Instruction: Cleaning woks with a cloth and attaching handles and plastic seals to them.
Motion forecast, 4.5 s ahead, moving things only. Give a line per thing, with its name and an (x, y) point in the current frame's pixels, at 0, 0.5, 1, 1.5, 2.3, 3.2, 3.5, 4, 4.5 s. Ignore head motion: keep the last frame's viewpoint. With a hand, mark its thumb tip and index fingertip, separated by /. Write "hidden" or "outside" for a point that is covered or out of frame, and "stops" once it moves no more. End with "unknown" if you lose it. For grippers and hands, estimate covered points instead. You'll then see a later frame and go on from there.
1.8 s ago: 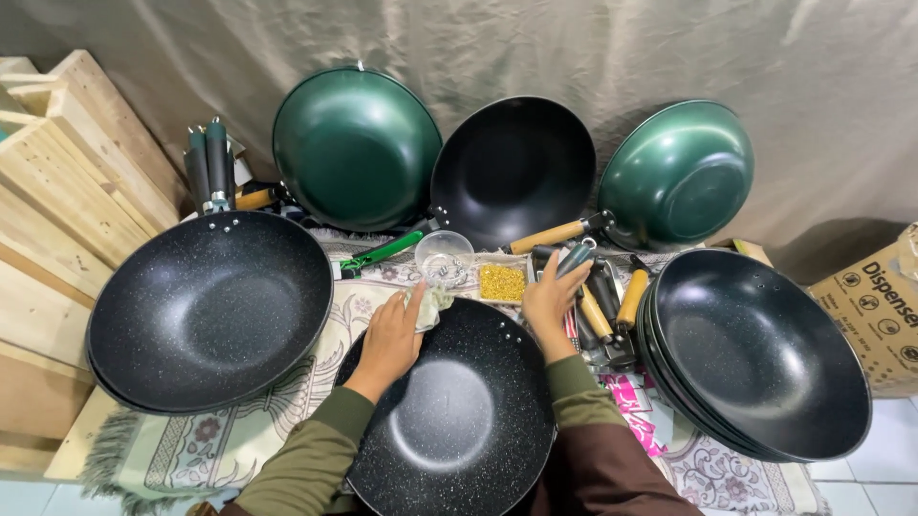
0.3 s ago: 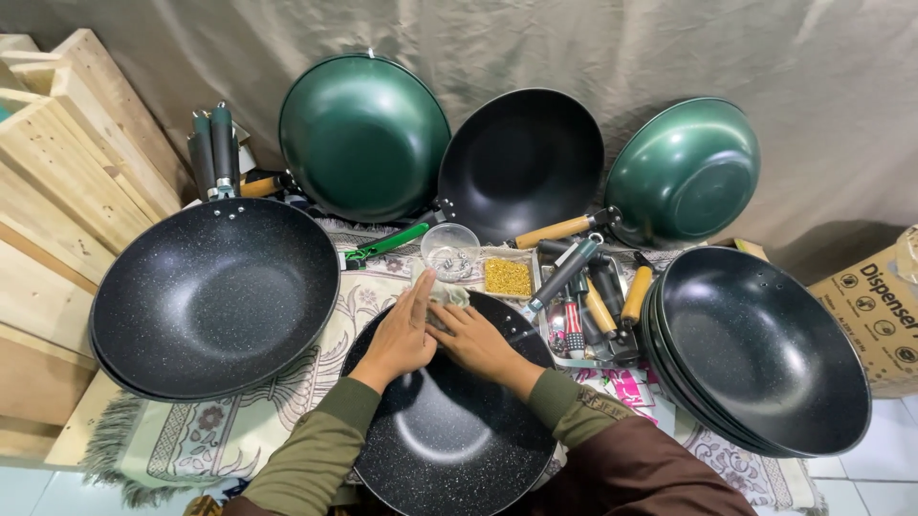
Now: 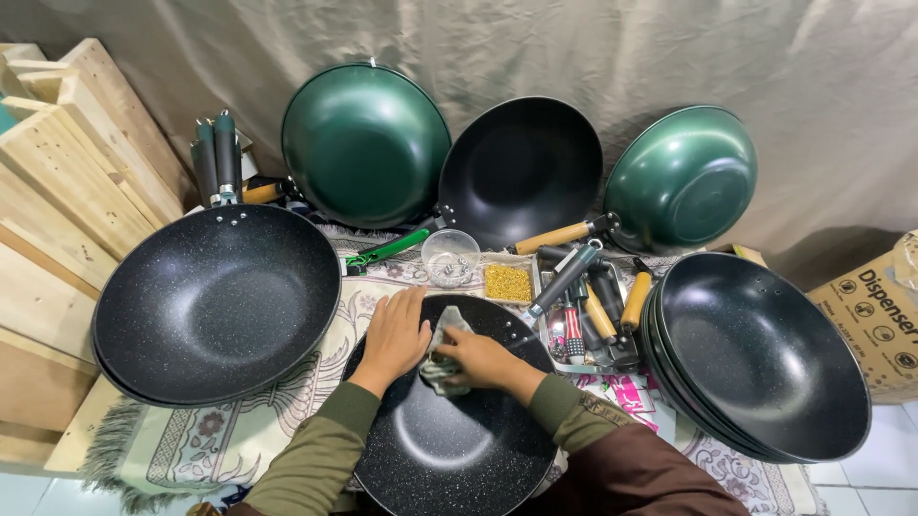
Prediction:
crumpled pale cloth: (445, 358) (445, 404) (398, 413) (436, 308) (396, 406) (506, 391) (458, 352) (399, 423) (471, 469)
left hand: (424, 323)/(424, 285) (419, 310)/(416, 284) (416, 308)/(414, 285) (418, 305)/(417, 288) (408, 311)/(419, 289) (405, 315)/(420, 292) stops
right hand: (451, 379)/(439, 351) (453, 421)/(425, 400) (404, 408)/(392, 399) (425, 342)/(417, 320) (403, 409)/(393, 382) (506, 406)/(493, 381) (461, 358)/(446, 338) (407, 418)/(388, 397) (474, 485)/(454, 470)

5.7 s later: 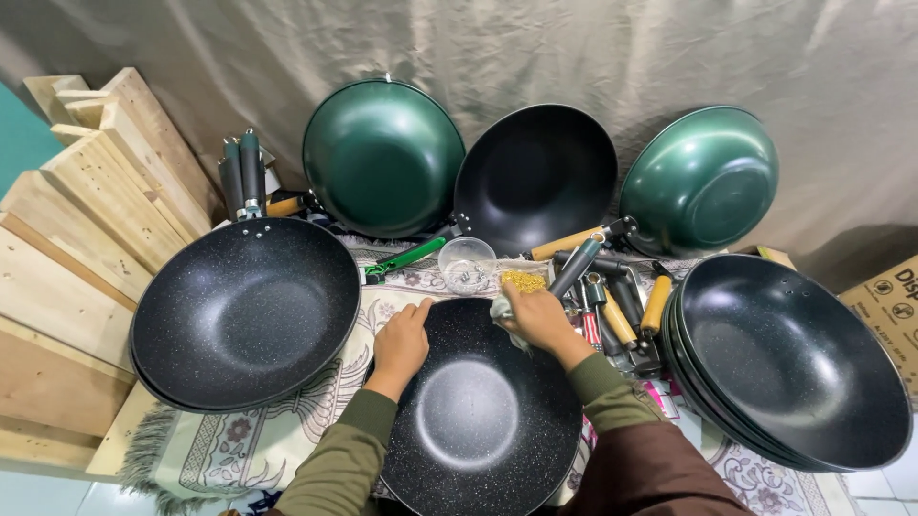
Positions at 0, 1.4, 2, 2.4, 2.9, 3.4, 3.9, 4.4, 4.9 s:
crumpled pale cloth: (506, 315) (563, 258) (541, 309) (552, 296) (579, 253) (584, 251) (603, 248) (615, 238) (577, 254)
left hand: (417, 327)/(428, 302) (418, 326)/(430, 300) (420, 327)/(433, 301) (428, 327)/(437, 303) (432, 326)/(437, 302) (423, 325)/(436, 301) (424, 323)/(434, 303) (438, 335)/(436, 315) (468, 312)/(471, 294)
right hand: (500, 320)/(507, 296) (571, 243)/(562, 213) (528, 294)/(537, 303) (543, 286)/(545, 282) (576, 251)/(580, 238) (590, 238)/(593, 230) (608, 231)/(619, 220) (615, 202)/(600, 204) (570, 245)/(568, 226)

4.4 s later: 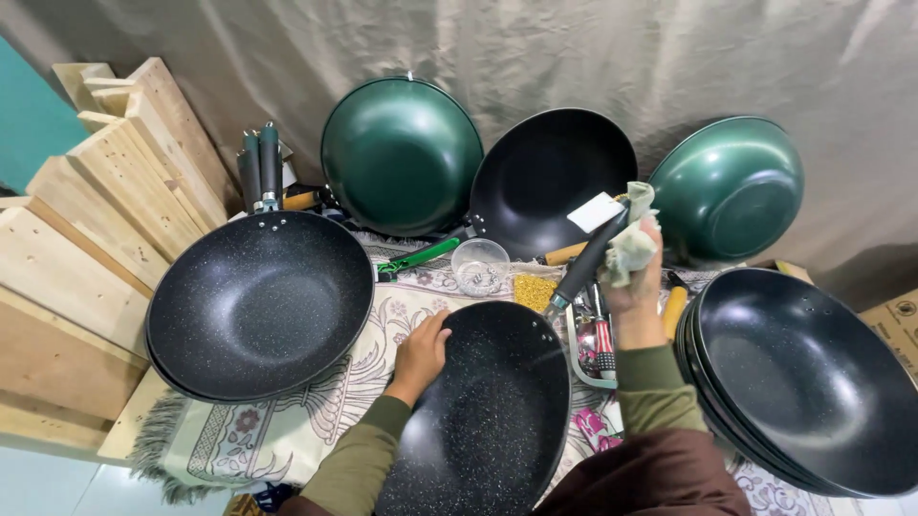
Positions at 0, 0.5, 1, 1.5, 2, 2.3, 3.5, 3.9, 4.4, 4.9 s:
green wok with black speckled interior: (476, 411) (493, 409) (522, 368) (521, 361) (509, 340) (507, 323) (518, 333) (514, 354) (524, 372) (507, 374)
crumpled pale cloth: (630, 241) (590, 256) (551, 198) (508, 198) (539, 216) (556, 223) (576, 237) (535, 232) (526, 239) (506, 294)
left hand: (448, 331)/(447, 312) (479, 310)/(483, 292) (520, 276)/(539, 309) (526, 308)/(489, 279) (519, 285)/(481, 270) (505, 277)/(469, 266) (532, 306)/(498, 297) (546, 296)/(515, 257) (536, 289)/(532, 264) (481, 284)/(472, 232)
right hand: (631, 204)/(616, 206) (584, 246)/(583, 227) (524, 189)/(569, 156) (485, 194)/(520, 163) (545, 219)/(564, 155) (554, 227)/(551, 216) (563, 230)/(558, 238) (528, 230)/(525, 235) (522, 237)/(510, 235) (492, 277)/(478, 229)

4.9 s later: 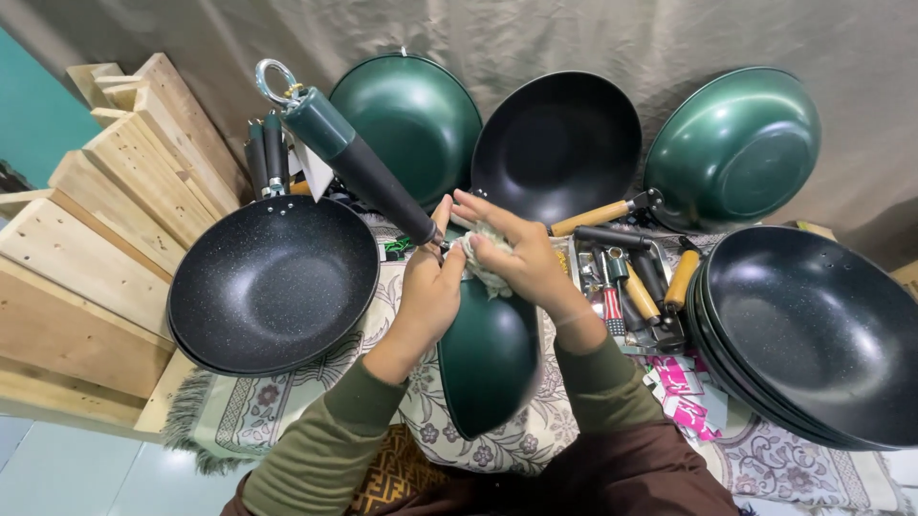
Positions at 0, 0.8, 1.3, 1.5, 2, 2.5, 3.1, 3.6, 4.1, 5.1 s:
crumpled pale cloth: (485, 259) (534, 252) (488, 269) (503, 248) (534, 229) (498, 261) (514, 221) (513, 246) (498, 235) (509, 273)
left hand: (460, 250)/(450, 200) (470, 248)/(467, 202) (454, 243)/(448, 200) (464, 248)/(463, 205) (487, 261)/(497, 212) (488, 272)/(483, 202) (496, 250)/(493, 225) (504, 254)/(500, 226) (487, 243)/(480, 211) (451, 246)/(450, 201)
right hand: (470, 244)/(454, 196) (525, 223)/(514, 226) (476, 265)/(462, 236) (494, 233)/(479, 209) (531, 219)/(513, 210) (493, 224)/(462, 204) (508, 205)/(485, 192) (515, 227)/(487, 205) (498, 219)/(469, 202) (508, 255)/(495, 223)

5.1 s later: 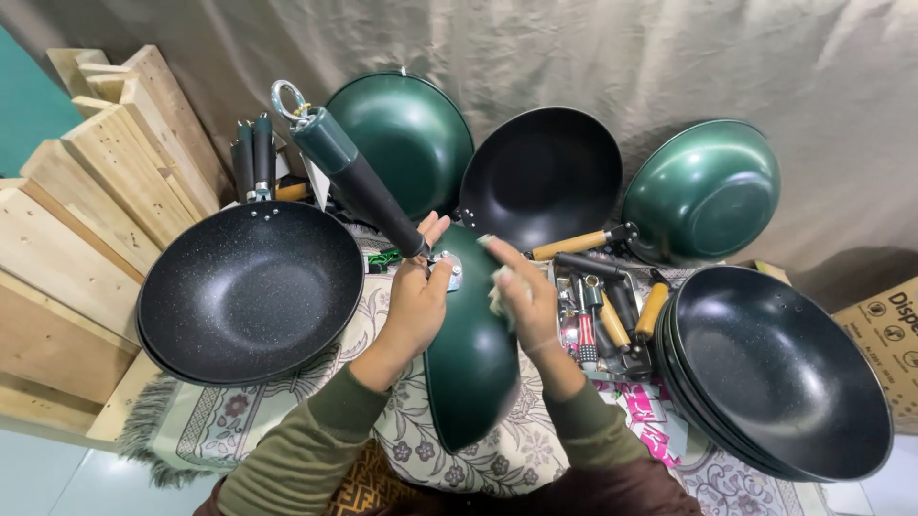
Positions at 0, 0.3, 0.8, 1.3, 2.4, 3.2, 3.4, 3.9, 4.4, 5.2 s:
green wok with black speckled interior: (472, 341) (465, 343) (467, 338) (469, 340) (461, 338) (471, 343) (474, 345) (473, 343) (466, 340) (459, 323)
crumpled pale cloth: (501, 294) (485, 283) (518, 281) (524, 285) (488, 289) (530, 285) (526, 280) (515, 263) (473, 313) (454, 374)
left hand: (446, 263)/(448, 219) (448, 265)/(454, 220) (453, 268)/(461, 222) (458, 269)/(468, 223) (455, 266)/(460, 219) (462, 273)/(474, 225) (463, 273)/(475, 227) (482, 267)/(489, 241) (459, 260)/(464, 215) (425, 262)/(418, 219)
right hand: (501, 276)/(489, 244) (473, 268)/(464, 235) (506, 252)/(499, 255) (518, 262)/(514, 271) (476, 278)/(467, 243) (519, 256)/(512, 260) (520, 265)/(513, 267) (509, 245)/(500, 227) (460, 306)/(456, 250) (432, 381)/(427, 329)

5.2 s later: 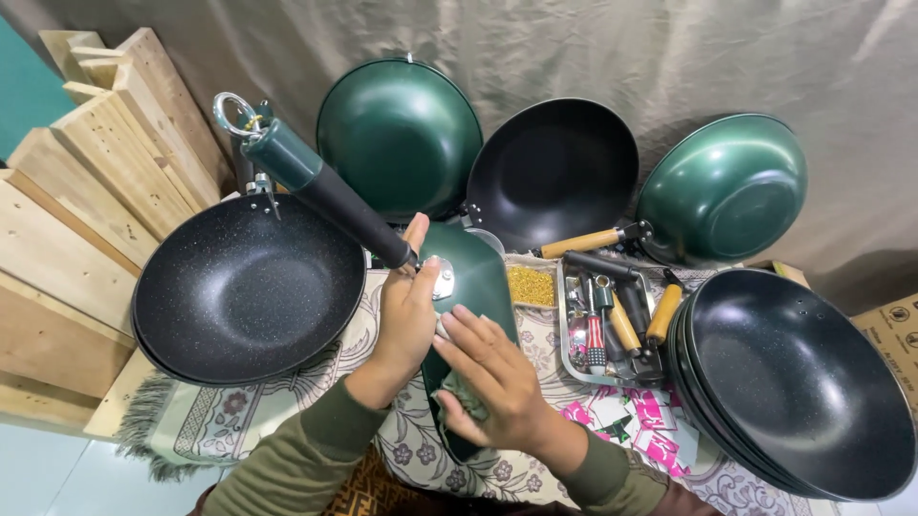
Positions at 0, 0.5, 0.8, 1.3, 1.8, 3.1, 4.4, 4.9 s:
green wok with black speckled interior: (468, 333) (471, 347) (478, 347) (489, 344) (495, 341) (476, 317) (488, 346) (487, 344)
crumpled pale cloth: (462, 387) (502, 279) (519, 254) hidden hidden (545, 362) (487, 263) (511, 278)
left hand: (432, 266)/(425, 220) (465, 275)/(453, 219) (491, 287)/(473, 220) (472, 276)/(474, 249) (457, 273)/(458, 272) (411, 262)/(413, 236) (452, 275)/(467, 219) (453, 284)/(474, 231)
right hand: (438, 393)/(434, 339) (491, 263)/(481, 233) (507, 228)/(492, 218) (513, 298)/(504, 294) (518, 334)/(511, 330) (547, 350)/(535, 315) (482, 253)/(470, 218) (513, 259)/(501, 256)

